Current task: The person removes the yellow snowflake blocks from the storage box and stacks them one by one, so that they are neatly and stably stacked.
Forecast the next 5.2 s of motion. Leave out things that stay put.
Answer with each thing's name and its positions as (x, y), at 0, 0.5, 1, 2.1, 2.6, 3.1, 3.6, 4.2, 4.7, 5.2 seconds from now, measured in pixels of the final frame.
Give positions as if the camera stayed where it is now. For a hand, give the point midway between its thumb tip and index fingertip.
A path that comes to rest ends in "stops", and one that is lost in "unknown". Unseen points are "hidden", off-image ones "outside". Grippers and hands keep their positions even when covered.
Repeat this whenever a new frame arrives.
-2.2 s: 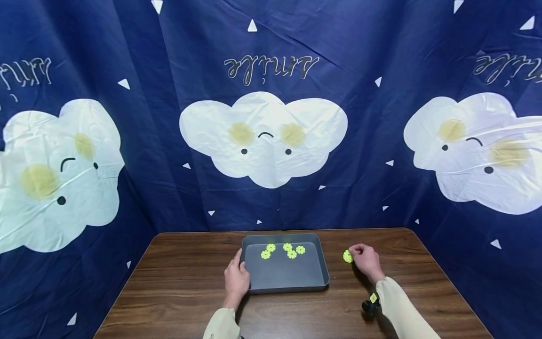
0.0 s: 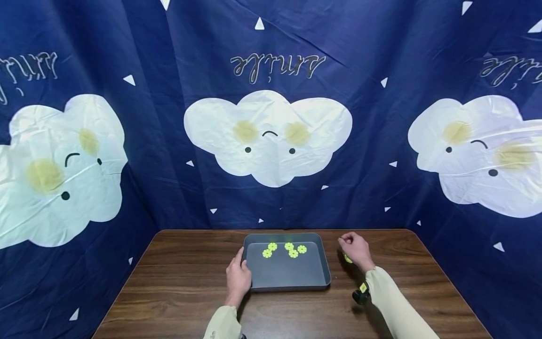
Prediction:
yellow snowflake block: (293, 253) (293, 253) (292, 253) (294, 252) (297, 251) (296, 253) (296, 251) (333, 232) (356, 245) (351, 252)
right hand: (334, 241) (294, 236) (286, 251) (287, 254) (289, 254) (291, 253) (291, 248) (330, 232) (354, 243) (349, 252)

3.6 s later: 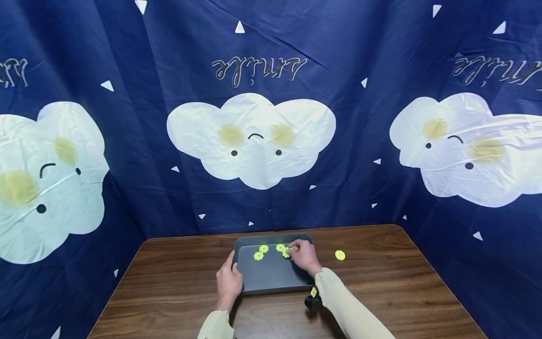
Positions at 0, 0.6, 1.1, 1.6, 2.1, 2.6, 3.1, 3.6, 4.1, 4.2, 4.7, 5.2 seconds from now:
yellow snowflake block: (286, 252) (322, 232) (345, 243) (340, 251) stops
right hand: (281, 250) (319, 231) (343, 241) (339, 250) (338, 253) (332, 257) (332, 257) (322, 236) (283, 234) (275, 237) (253, 257) (253, 260)

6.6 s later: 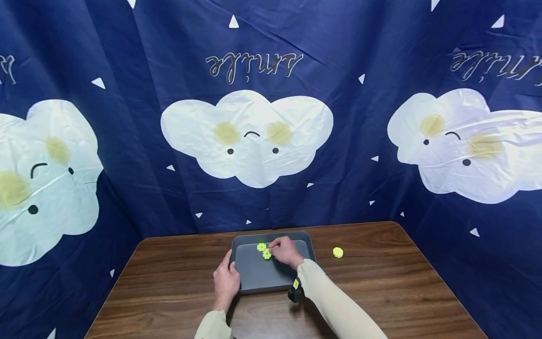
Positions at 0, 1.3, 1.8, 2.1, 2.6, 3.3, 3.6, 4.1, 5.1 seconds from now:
yellow snowflake block: (267, 254) (340, 244) (338, 249) stops
right hand: (262, 251) (337, 242) (335, 248) (336, 249) (335, 251) (331, 243) (313, 234) (284, 236) (282, 247)

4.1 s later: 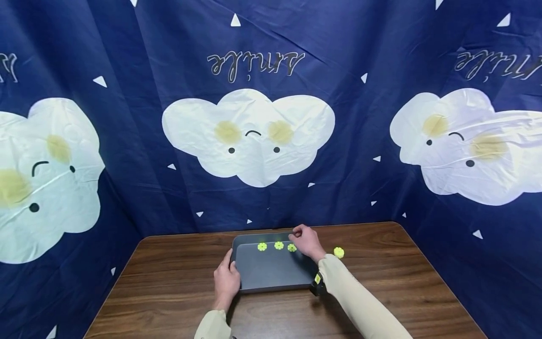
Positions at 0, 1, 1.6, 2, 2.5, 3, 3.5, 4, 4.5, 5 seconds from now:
yellow snowflake block: (291, 248) (291, 247) (289, 249) (288, 249) (307, 233) (335, 234) (338, 246) (338, 250) stops
right hand: (285, 236) (283, 247) (281, 248) (283, 247) (306, 232) (334, 234) (336, 246) (337, 249) stops

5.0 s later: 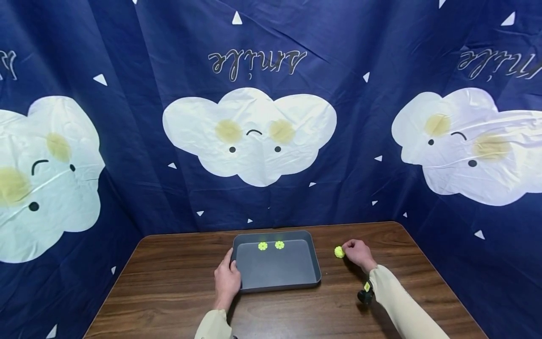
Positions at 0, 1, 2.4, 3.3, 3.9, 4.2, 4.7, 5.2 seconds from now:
yellow snowflake block: (279, 245) (279, 245) (280, 244) (281, 245) (283, 246) (287, 241) (306, 230) (338, 239)
right hand: (338, 251) (309, 226) (272, 246) (273, 247) (279, 245) (282, 239) (304, 229) (334, 236)

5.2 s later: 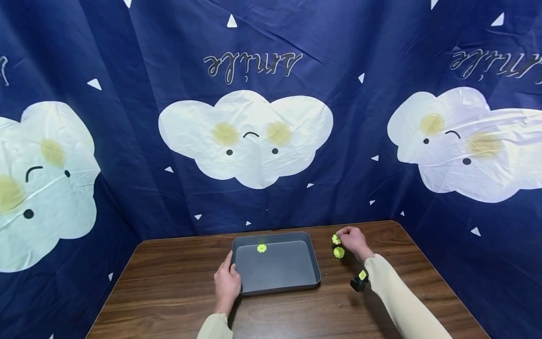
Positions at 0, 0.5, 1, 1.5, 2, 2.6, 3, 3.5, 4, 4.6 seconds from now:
yellow snowflake block: (336, 239) (339, 249) stops
yellow snowflake block: (262, 248) (262, 248) (262, 248) (262, 248) (262, 248) (262, 248) (262, 248) (263, 247) (262, 249) (277, 240)
right hand: (332, 237) (337, 248) (337, 248) (337, 250) (336, 248) (312, 234) (269, 242) (256, 249) (257, 252) (275, 240)

